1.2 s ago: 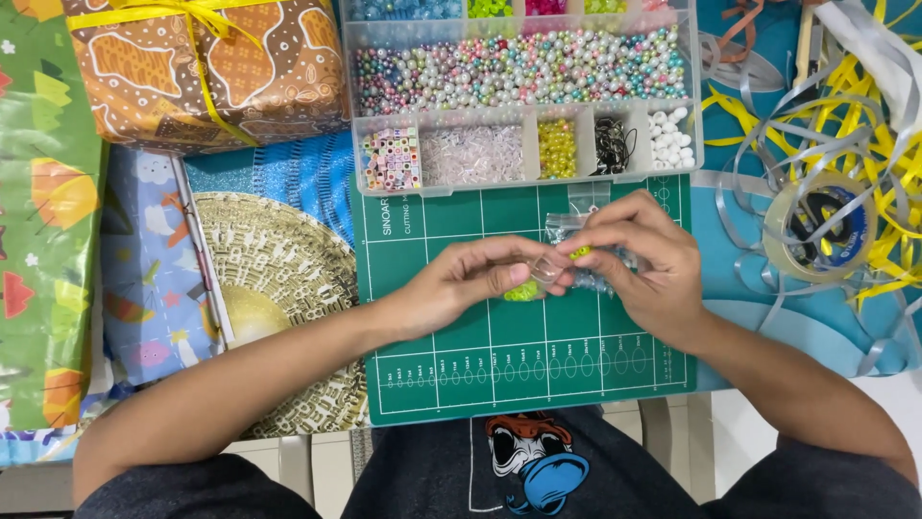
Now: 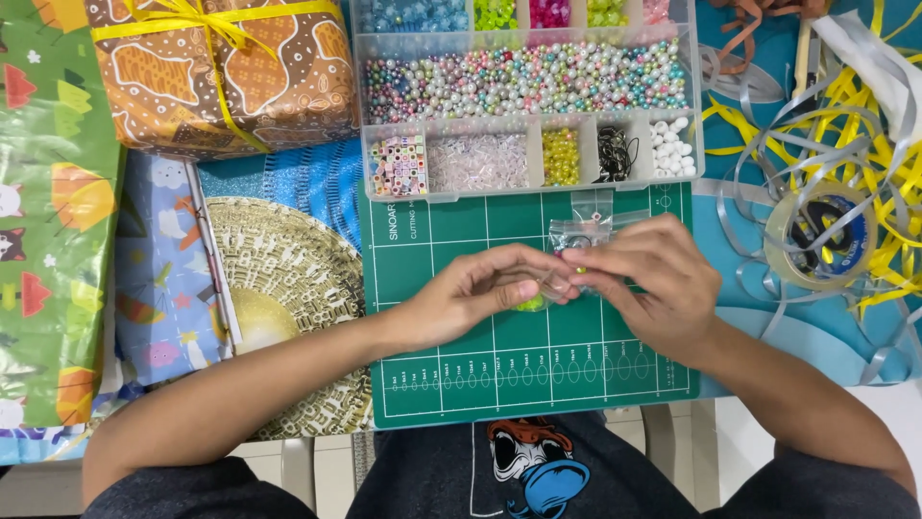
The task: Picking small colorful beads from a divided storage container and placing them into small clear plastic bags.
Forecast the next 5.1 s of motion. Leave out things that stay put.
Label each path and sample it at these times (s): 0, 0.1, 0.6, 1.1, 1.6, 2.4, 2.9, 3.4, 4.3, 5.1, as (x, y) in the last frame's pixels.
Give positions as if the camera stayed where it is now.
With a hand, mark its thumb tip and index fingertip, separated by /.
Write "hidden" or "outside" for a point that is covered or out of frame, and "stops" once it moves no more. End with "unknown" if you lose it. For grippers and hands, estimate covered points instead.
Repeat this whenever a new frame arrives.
pinch of neon yellow beads: hidden hidden hidden hidden hidden (519, 20) (541, 124) (565, 238) (566, 257) (567, 255)
left hand: (539, 288)/(572, 265) (538, 288)/(571, 266) (538, 280)/(572, 260) (534, 284)/(574, 270) (534, 286)/(573, 274) (533, 288)/(572, 275) (526, 274)/(564, 256) (528, 271)/(558, 249) (527, 272)/(550, 261) (531, 272)/(558, 259)
right hand: (578, 272)/(573, 248) (581, 271)/(584, 240) (587, 257)/(568, 243) (495, 2)/(497, 10) (498, 6)/(528, 40) (517, 47)/(507, 28) outside/(505, 1) (561, 239)/(552, 225) (558, 261)/(546, 251) (558, 262)/(538, 242)

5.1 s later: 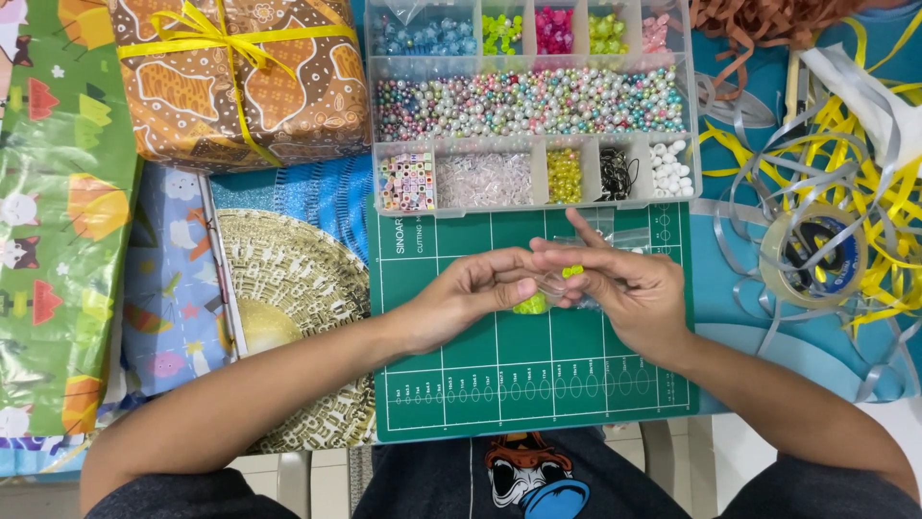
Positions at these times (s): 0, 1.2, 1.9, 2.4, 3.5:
small clear plastic bag of neon yellow beads: (536, 296) (536, 295) (534, 295) (531, 299) (551, 268)
left hand: (536, 286)/(562, 273) (537, 287)/(562, 267) (537, 286)/(562, 273) (527, 273)/(560, 268) (545, 305)/(565, 261)
right hand: (563, 276)/(544, 257) (568, 276)/(545, 263) (561, 282)/(534, 267) (550, 292)/(553, 273) (582, 265)/(578, 260)

